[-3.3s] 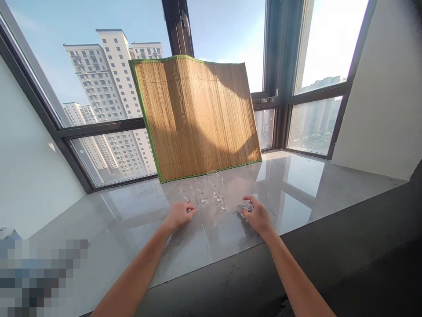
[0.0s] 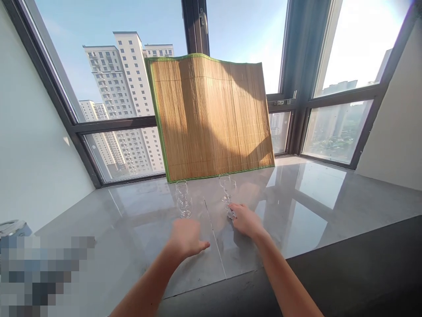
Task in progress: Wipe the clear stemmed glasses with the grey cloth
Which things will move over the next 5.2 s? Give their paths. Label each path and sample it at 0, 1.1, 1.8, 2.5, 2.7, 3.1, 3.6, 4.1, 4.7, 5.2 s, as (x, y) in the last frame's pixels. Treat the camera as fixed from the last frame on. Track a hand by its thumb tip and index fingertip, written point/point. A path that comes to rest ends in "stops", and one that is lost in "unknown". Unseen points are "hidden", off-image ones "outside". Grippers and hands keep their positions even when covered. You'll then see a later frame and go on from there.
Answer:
grey cloth: (232, 214) (236, 205) (220, 203) (222, 206) (223, 206) (224, 208) (231, 203) (228, 204) (227, 204) (235, 198)
clear stemmed glass: (224, 186) (224, 186) (217, 188) (203, 195) (202, 194) (200, 198) (200, 198) (203, 199) (217, 203) (219, 201)
clear stemmed glass: (228, 192) (208, 193) (197, 191) (194, 191) stops
left hand: (210, 242)/(199, 237) (226, 220)/(223, 208) (218, 214)/(206, 205) (223, 216)/(227, 209) (219, 213)/(223, 207) (216, 218)/(219, 211) (192, 197)/(174, 190) (213, 213)/(203, 200) (220, 212)/(217, 206) (214, 213)/(215, 213)
right hand: (237, 218)/(227, 208) (241, 209)/(233, 197) (225, 207)/(215, 199) (210, 220)/(206, 218) (210, 218)/(206, 216) (225, 208)/(219, 203) (233, 205)/(229, 193) (230, 206)/(227, 190) (227, 206)/(228, 189) (232, 196)/(235, 184)

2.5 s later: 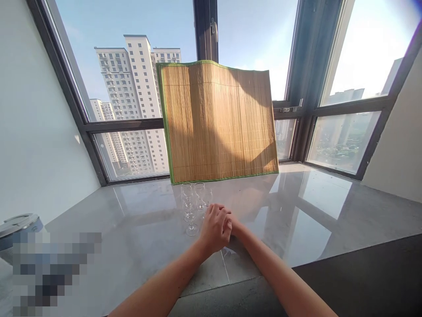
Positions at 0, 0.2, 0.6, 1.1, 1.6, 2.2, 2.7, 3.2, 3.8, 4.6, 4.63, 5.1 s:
grey cloth: (226, 211) (227, 211) (228, 213) (235, 209) (232, 209) (232, 210) (239, 204) (234, 214) (233, 220) (230, 220) stops
clear stemmed glass: (208, 199) (207, 198) (206, 202) (206, 202) (208, 203) (222, 208) (224, 206) (226, 215) (228, 222) (225, 215) stops
left hand: (228, 221)/(232, 214) (224, 219)/(228, 212) (221, 223)/(224, 216) (198, 201)/(180, 193) (218, 217)/(208, 205) (224, 217)/(221, 211) (218, 217)/(218, 218) (221, 221)/(223, 220) (230, 218)/(229, 222) (222, 218)/(222, 210) stops
right hand: (214, 225)/(210, 222) (214, 222)/(209, 220) (229, 213)/(223, 208) (237, 210)/(233, 199) (233, 211)/(231, 195) (231, 211)/(232, 194) (237, 201)/(240, 189) (236, 212)/(230, 196) (230, 215)/(226, 202) (225, 221)/(222, 205) stops

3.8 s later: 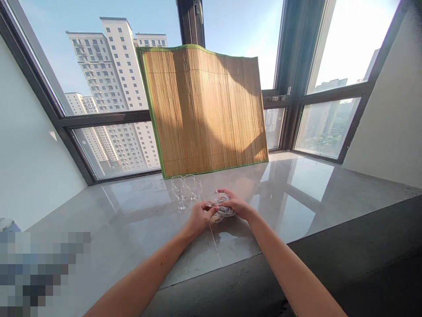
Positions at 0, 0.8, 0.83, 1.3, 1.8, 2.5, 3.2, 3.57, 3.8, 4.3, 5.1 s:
grey cloth: (224, 208) (221, 209) (221, 209) (220, 211) (224, 197) (224, 197) (218, 200) (226, 198) (226, 197) (228, 200) (217, 208)
clear stemmed glass: (218, 210) (216, 204) (216, 204) (216, 201) (225, 181) stops
clear stemmed glass: hidden hidden hidden hidden (192, 201) (201, 203) (208, 198) (213, 204) (213, 201) (215, 200) (214, 204)
left hand: (220, 206)/(220, 211) (213, 207)/(213, 200) (213, 207)/(213, 200) (213, 206)/(212, 201) (200, 201)/(193, 195) (208, 201)/(207, 202) (205, 205)/(203, 207) (205, 207)/(206, 208) (205, 208)/(206, 210) (207, 208)/(208, 209) (213, 208)/(215, 204)
right hand: (221, 204)/(217, 192) (216, 210)/(213, 195) (216, 210)/(213, 194) (213, 212)/(211, 195) (225, 190)/(228, 182) (223, 200)/(234, 183) (219, 202)/(217, 185) (230, 202)/(224, 185) (230, 202)/(225, 186) (224, 200)/(222, 183) (214, 211)/(212, 194)

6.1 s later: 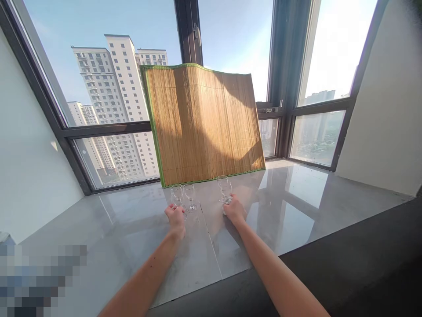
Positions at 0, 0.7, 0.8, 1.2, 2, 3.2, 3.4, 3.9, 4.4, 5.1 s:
grey cloth: (226, 204) (228, 203) (229, 203) (231, 203) (222, 228) (240, 223) (227, 238) (233, 225) (235, 220) (242, 216)
clear stemmed glass: (177, 203) (180, 202) (181, 203) (191, 208) (214, 219) (220, 225) (219, 228) (231, 206) stops
right hand: (227, 204)/(230, 195) (228, 205)/(230, 196) (229, 206)/(231, 196) (231, 206)/(235, 196) (228, 231)/(217, 215) (232, 218)/(236, 204) (222, 235)/(222, 212) (232, 222)/(233, 208) (233, 215)/(236, 201) (239, 215)/(248, 201)

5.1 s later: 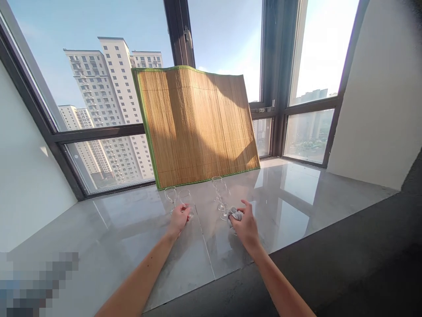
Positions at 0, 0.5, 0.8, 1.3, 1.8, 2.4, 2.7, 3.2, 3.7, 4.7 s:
grey cloth: (235, 216) (215, 229) (229, 218) (229, 232) (236, 218) (228, 229) (232, 231) (228, 231) (229, 228) (231, 227)
clear stemmed glass: (171, 199) (171, 199) (171, 199) (171, 199) (171, 199) (171, 199) (171, 199) (171, 199) (182, 199) (201, 200)
clear stemmed glass: (185, 201) (207, 222) (213, 227) (213, 224) (215, 213) (209, 221) (203, 207) (207, 192) stops
left hand: (191, 207)/(190, 205) (205, 223)/(211, 221) (205, 221)/(211, 220) (201, 218)/(209, 218) (211, 224)/(211, 224) (208, 216)/(207, 219) (209, 212)/(208, 216) (207, 201)/(204, 195) unknown
right hand: (232, 215)/(241, 201) (223, 236)/(209, 213) (234, 222)/(226, 202) (225, 232)/(222, 209) (234, 210)/(241, 200) (224, 228)/(224, 213) (236, 229)/(231, 212) (230, 233)/(229, 212) (239, 230)/(231, 208) (239, 230)/(233, 210)

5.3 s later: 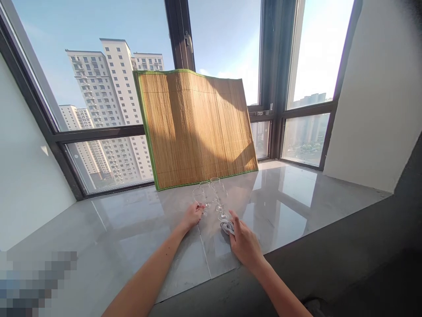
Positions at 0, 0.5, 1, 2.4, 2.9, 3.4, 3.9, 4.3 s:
grey cloth: (228, 226) (228, 227) (227, 226) (224, 205) (223, 222) (230, 211) (214, 219) (219, 212)
clear stemmed glass: (200, 201) (199, 201) (201, 200) (211, 207) (212, 213) (213, 210) (191, 197) (199, 205)
left hand: (206, 205)/(205, 207) (205, 205)/(206, 210) (204, 206)/(205, 211) (204, 207)/(209, 204) (203, 207)/(210, 203) (211, 211)/(214, 210) (204, 203)/(207, 207) (207, 210)/(207, 217)
right hand: (234, 231)/(230, 211) (234, 230)/(231, 212) (234, 230)/(229, 213) (231, 206)/(226, 188) (225, 222)/(218, 203) (230, 211)/(233, 194) (216, 217)/(222, 197) (221, 213)/(222, 194)

